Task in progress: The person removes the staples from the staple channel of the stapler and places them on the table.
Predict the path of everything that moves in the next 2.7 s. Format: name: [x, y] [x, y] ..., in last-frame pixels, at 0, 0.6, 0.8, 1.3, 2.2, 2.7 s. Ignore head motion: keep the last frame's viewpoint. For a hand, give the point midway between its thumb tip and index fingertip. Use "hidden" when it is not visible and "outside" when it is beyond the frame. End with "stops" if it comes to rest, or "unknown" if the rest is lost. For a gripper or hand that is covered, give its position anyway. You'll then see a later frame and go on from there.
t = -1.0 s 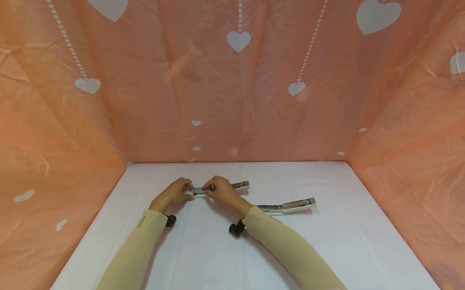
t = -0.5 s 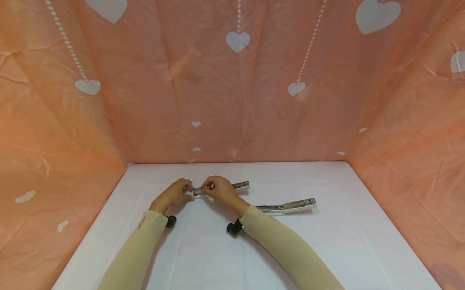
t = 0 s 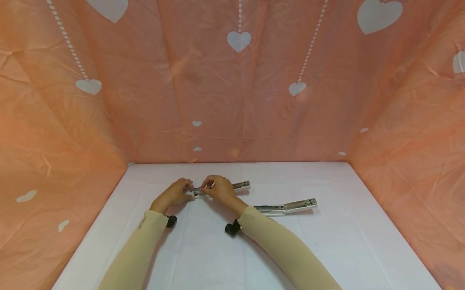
strip of silver staples: [198, 190] [198, 190] [199, 190] [201, 189] [206, 201] [207, 204]
right hand: [198, 189] [197, 188] [198, 188] [201, 189] [204, 202] [207, 204]

